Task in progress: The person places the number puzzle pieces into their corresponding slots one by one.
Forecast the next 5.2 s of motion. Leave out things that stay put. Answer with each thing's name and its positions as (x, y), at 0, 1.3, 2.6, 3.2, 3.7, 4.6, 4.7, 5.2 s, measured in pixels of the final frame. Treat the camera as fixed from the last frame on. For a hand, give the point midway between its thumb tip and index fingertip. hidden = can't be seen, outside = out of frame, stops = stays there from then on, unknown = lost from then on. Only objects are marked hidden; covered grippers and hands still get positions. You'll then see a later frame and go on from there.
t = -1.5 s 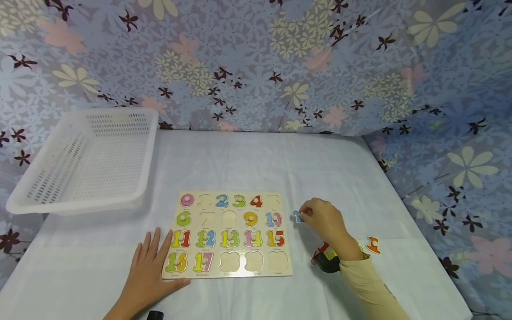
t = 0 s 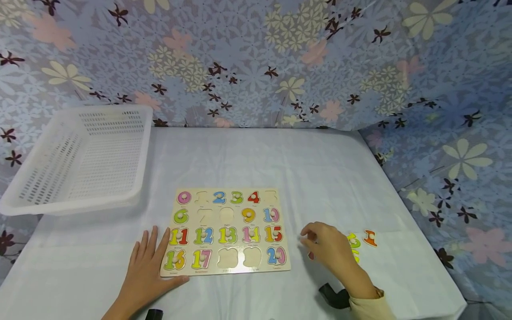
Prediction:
red and yellow number 18 piece: hidden (282, 234) (223, 258) stops
yellow number 8 piece: (334, 238) (334, 238) (334, 238) (334, 238) (331, 236) (241, 210) (235, 209) (223, 215)
right hand: (306, 239) (290, 235) (233, 253) (281, 230) (335, 234) (249, 204) (241, 205) (229, 212)

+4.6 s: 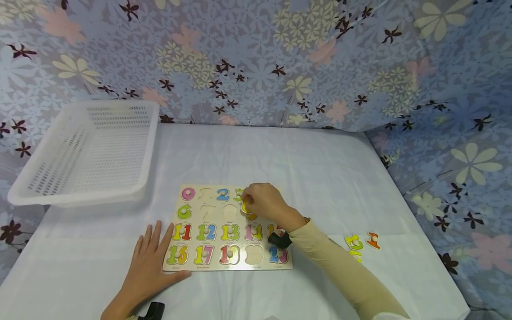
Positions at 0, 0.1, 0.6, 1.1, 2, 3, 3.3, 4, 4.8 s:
yellow number 8 piece: (246, 208) (239, 207) (227, 212) stops
pink number 7 piece: (318, 253) (318, 253) (318, 253) (318, 253) (318, 253) (318, 253) (318, 252) (269, 206) (206, 212)
right hand: (253, 202) (245, 203) (233, 209) (232, 209) (312, 201) (325, 249) (323, 250) (276, 204) (216, 209)

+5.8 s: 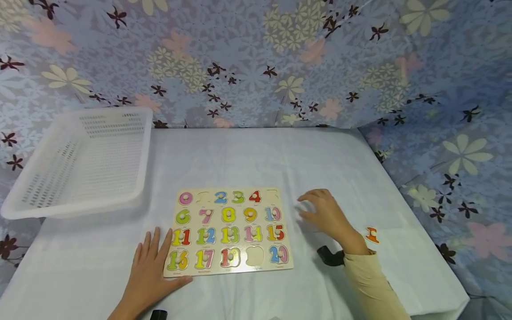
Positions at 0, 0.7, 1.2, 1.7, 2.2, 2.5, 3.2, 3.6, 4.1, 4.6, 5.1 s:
yellow and green number 19 piece: (352, 238) (352, 237) (349, 234) (271, 251) (256, 256) stops
orange number 1 piece: (372, 235) (372, 235) (372, 235) (372, 235) (372, 235) (372, 235) (372, 235) (372, 233) (371, 231) (353, 213) (249, 193)
right hand: (304, 207) (353, 235) (348, 233) (273, 249) (258, 258) (257, 259) (260, 257) (330, 224) (371, 234) (351, 213) (253, 197)

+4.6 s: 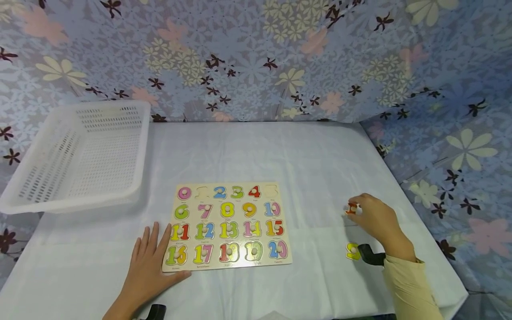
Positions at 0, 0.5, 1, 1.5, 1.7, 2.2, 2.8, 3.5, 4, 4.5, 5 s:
orange number 1 piece: (353, 209) (248, 189) (203, 190) stops
yellow number 5 piece: (354, 252) (354, 252) (354, 252) (354, 252) (354, 252) (354, 252) (354, 250) (354, 249) (352, 247) (315, 204) (274, 190)
right hand: (351, 210) (251, 192) (209, 193) (206, 194) (205, 194) (212, 187) (304, 203) (352, 250) (354, 247) (321, 206) (283, 189)

